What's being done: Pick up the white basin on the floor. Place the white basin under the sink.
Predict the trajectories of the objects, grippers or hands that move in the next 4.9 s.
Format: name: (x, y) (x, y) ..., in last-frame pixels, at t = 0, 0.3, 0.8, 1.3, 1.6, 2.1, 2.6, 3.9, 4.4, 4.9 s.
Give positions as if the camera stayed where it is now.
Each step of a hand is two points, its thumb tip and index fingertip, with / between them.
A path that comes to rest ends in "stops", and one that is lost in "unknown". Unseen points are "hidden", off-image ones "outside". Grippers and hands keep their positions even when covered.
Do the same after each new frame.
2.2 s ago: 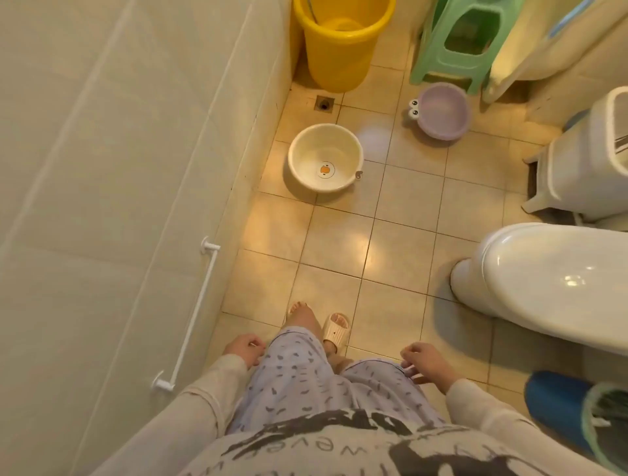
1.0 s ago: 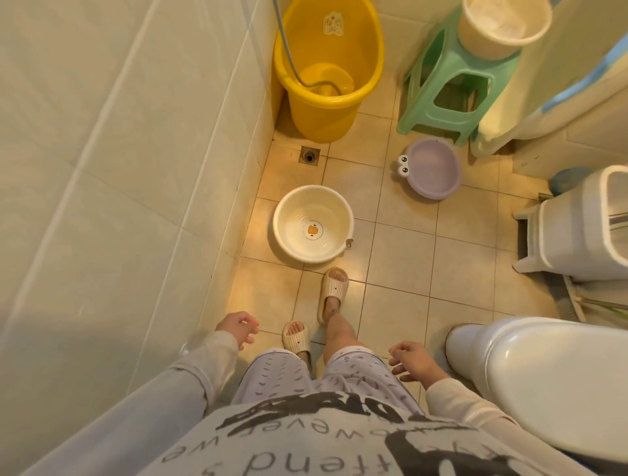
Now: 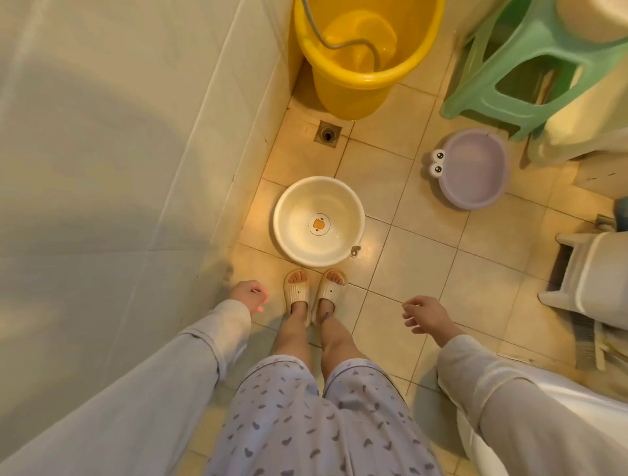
white basin with duck print: (319, 222) (319, 222) (320, 215) (319, 229) (325, 238) (346, 233) (434, 310) outside outside outside
left hand: (260, 295)/(267, 297) (271, 269)/(277, 271) (278, 230)/(274, 231) (270, 231)/(268, 230) (258, 231)/(259, 231) (247, 197)/(249, 187) (369, 210)/(375, 206) outside outside outside
right hand: (407, 308)/(401, 310) (381, 274)/(379, 278) (361, 229)/(374, 223) (367, 238)/(368, 236) (390, 248)/(389, 247) (436, 267)/(433, 258) (505, 387)/(505, 381) outside outside outside

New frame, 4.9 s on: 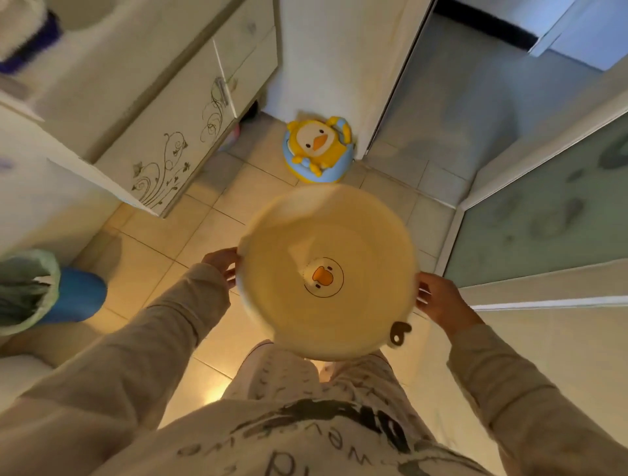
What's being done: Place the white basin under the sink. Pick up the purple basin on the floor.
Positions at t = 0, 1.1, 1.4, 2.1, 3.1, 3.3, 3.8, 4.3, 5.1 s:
white basin with duck print: (327, 272) (313, 175) (295, 174) (300, 203) (224, 187) (224, 186) (227, 191) stops
left hand: (244, 263)/(246, 250) (270, 215)/(270, 207) (248, 212)/(248, 205) (270, 240)/(269, 237) (209, 214)/(208, 209) (215, 216)/(214, 216) (296, 247)/(299, 246) (302, 229)/(303, 226) (393, 256)/(390, 255)
right hand: (413, 277)/(408, 276) (350, 118)/(348, 119) (330, 117)/(327, 118) (318, 158)/(316, 161) (248, 160)/(245, 155) (252, 163)/(252, 160) (323, 188)/(322, 192) (346, 151)/(346, 157) (291, 158)/(291, 164)

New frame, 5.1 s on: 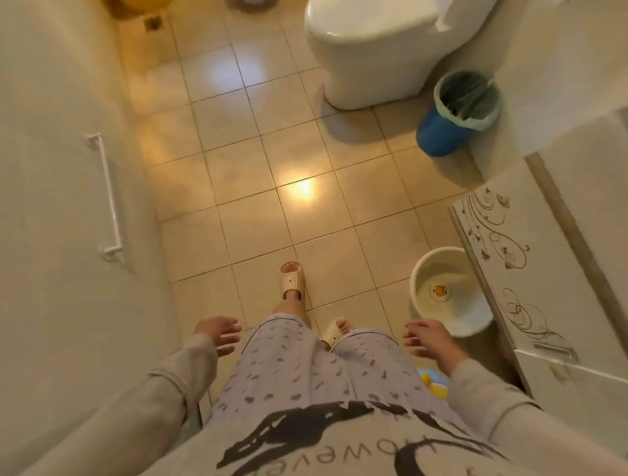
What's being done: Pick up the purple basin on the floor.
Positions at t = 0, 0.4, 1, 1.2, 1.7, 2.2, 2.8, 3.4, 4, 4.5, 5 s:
left hand: (235, 322)/(239, 324) (205, 321)/(213, 321) (155, 165)/(163, 165) (149, 152)/(158, 153) (139, 112)/(149, 124) (106, 18)/(105, 15) outside outside outside outside outside
right hand: (411, 331)/(406, 327) (367, 243)/(362, 240) (339, 197)/(337, 198) (320, 155)/(317, 156) (253, 18)/(251, 27) outside/(250, 7) outside outside outside outside outside/(272, 6)

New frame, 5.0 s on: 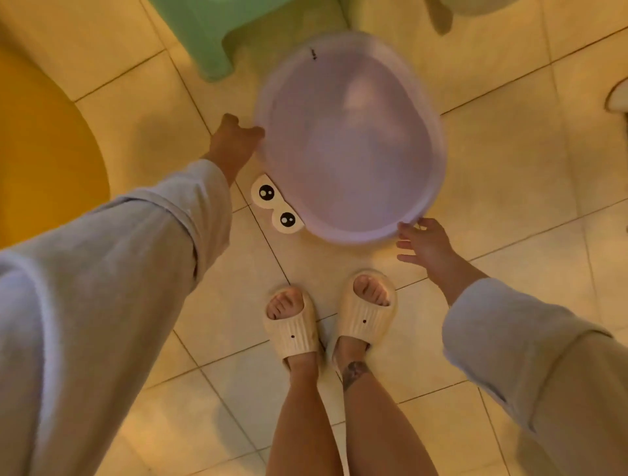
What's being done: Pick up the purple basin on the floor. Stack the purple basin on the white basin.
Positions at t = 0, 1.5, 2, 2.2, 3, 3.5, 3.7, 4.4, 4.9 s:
purple basin with cartoon eyes: (350, 138) hidden hidden hidden hidden outside outside outside outside

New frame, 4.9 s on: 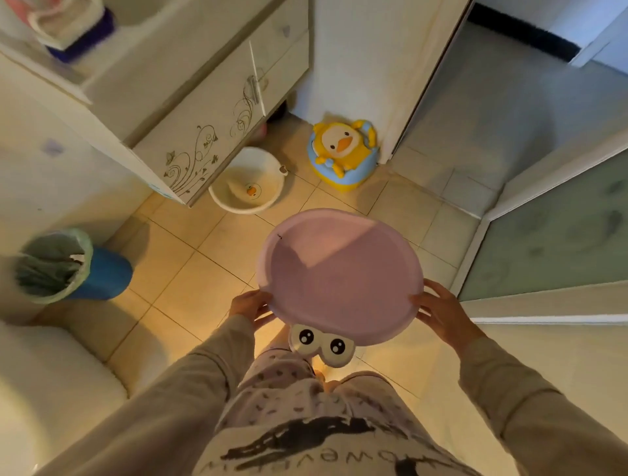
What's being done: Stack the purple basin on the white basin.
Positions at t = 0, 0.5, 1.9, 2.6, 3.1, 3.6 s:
purple basin with cartoon eyes: (341, 278) (336, 178) (294, 158) (257, 174) (246, 175) (245, 174)
left hand: (272, 297)/(270, 294) (279, 208)/(278, 204) (283, 203)/(280, 199) (249, 203)/(248, 204) (241, 201)/(241, 205) (247, 206)/(250, 206)
right hand: (408, 297)/(411, 279) (397, 194)/(401, 182) (331, 146)/(323, 141) (286, 163)/(282, 157) (268, 160)/(264, 152) (282, 159)/(279, 153)

